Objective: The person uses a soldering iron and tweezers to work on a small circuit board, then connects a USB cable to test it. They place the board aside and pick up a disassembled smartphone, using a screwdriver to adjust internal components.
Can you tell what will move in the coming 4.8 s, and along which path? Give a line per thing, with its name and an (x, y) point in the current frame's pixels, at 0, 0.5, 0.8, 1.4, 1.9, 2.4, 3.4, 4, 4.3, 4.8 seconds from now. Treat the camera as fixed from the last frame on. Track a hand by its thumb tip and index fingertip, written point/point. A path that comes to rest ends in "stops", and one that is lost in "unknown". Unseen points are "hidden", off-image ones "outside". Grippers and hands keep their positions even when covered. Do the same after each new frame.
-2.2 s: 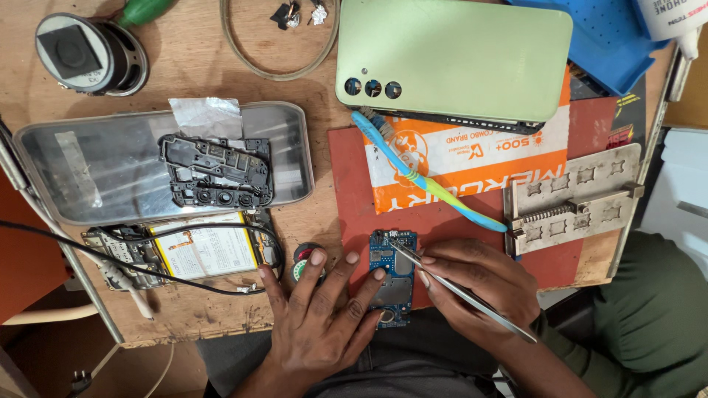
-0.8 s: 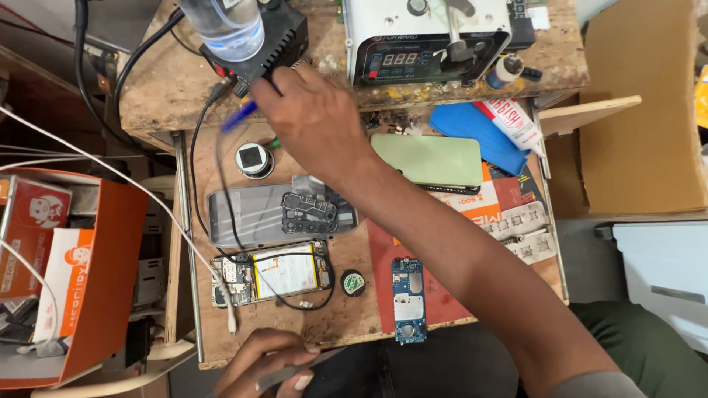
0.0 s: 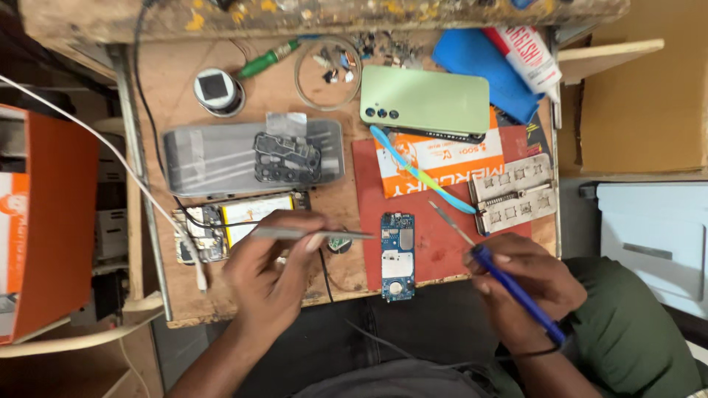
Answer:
metal tweezers: (310, 233) (347, 204) stops
blue soldering iron: (500, 276) (479, 257) (477, 255) (473, 252) stops
left hand: (315, 234)/(313, 222) (349, 204)/(352, 200) (346, 203)/(345, 205) (346, 203)/(349, 202) stops
right hand: (478, 271)/(501, 256) (456, 245)/(464, 244) (448, 241)/(458, 240) (445, 238)/(454, 234) stops

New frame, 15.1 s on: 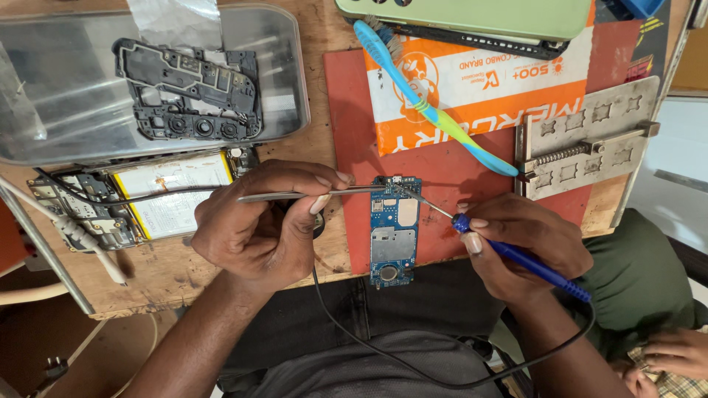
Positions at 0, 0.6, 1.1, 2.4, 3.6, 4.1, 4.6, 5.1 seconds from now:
metal tweezers: (310, 195) (311, 194) (318, 207) (375, 159) stops
blue soldering iron: (501, 249) (510, 250) (548, 289) hidden hidden hidden hidden hidden
white USB cable: (51, 217) (51, 217) (51, 217) hidden hidden outside outside hidden
left hand: (322, 185)/(318, 181) (314, 187)/(314, 185) (324, 217)/(325, 211) (58, 348)/(59, 326) (65, 336)/(72, 302) outside outside unknown
right hand: (467, 222)/(484, 220) (479, 227)/(494, 224) (508, 267)/(524, 257) unknown

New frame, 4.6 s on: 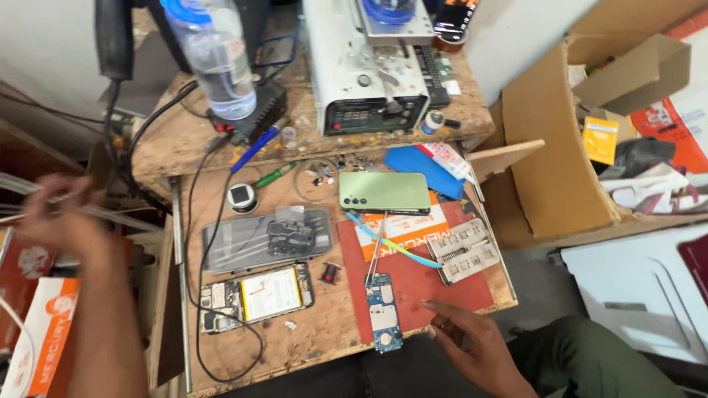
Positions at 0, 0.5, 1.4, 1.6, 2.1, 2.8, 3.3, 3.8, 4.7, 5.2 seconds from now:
blue phone circuit board with screen: (383, 313) (383, 313) (383, 313) (383, 313) (377, 299) (390, 281) (272, 263) (272, 267) (280, 264) (269, 266)
white USB cable: (66, 201) (87, 392) (246, 307) (275, 251) (243, 300) (266, 262) (148, 317) (126, 308) (148, 315) (146, 323)
left hand: (82, 182)/(62, 169) outside/(7, 321) (210, 303)/(154, 277) (333, 337)/(339, 319) (372, 367)/(402, 332) (391, 288)/(394, 274) (309, 281)/(259, 236) (282, 295)/(256, 240) (294, 285)/(274, 244) (298, 290)/(289, 274)
right hand: (432, 332)/(424, 302) outside/(335, 342) (443, 388)/(431, 366) outside outside outside (375, 364)/(350, 353) (344, 328)/(339, 310) (349, 315)/(347, 302) (343, 314)/(339, 298)

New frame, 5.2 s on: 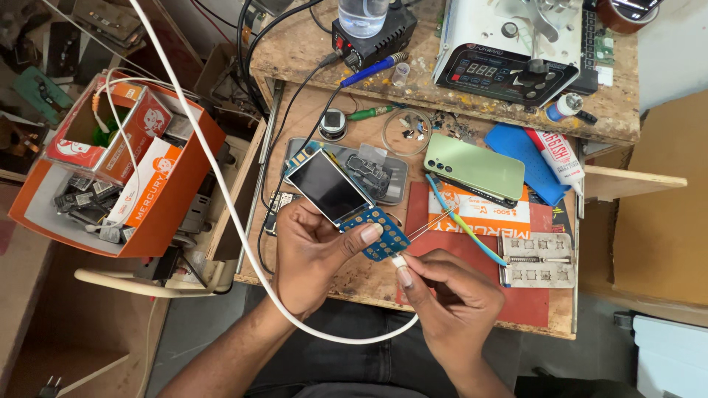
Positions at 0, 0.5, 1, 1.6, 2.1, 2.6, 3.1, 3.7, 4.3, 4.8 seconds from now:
blue phone circuit board with screen: (347, 202) (347, 203) (373, 199) (372, 200) (374, 200) (376, 200) (379, 201) (379, 200) (374, 201) (380, 206)
white USB cable: (232, 210) (232, 211) (252, 193) (252, 194) (253, 193) (253, 194) (252, 195) (249, 201) (245, 210) (241, 211)
left hand: (375, 230)/(371, 212) (374, 234)/(370, 218) (382, 228)/(373, 229) (380, 228)/(375, 226) (381, 229)/(376, 227) (381, 229)/(374, 229) (382, 232)/(374, 232) (380, 234)/(372, 234) stops
right hand: (404, 272)/(406, 256) (399, 273)/(403, 256) (390, 268)/(384, 258) (387, 268)/(382, 261) (384, 269)/(380, 263) (383, 270)/(378, 264) (382, 271)/(377, 263) (384, 277)/(377, 270) (388, 291)/(380, 272) (385, 286)/(378, 275)

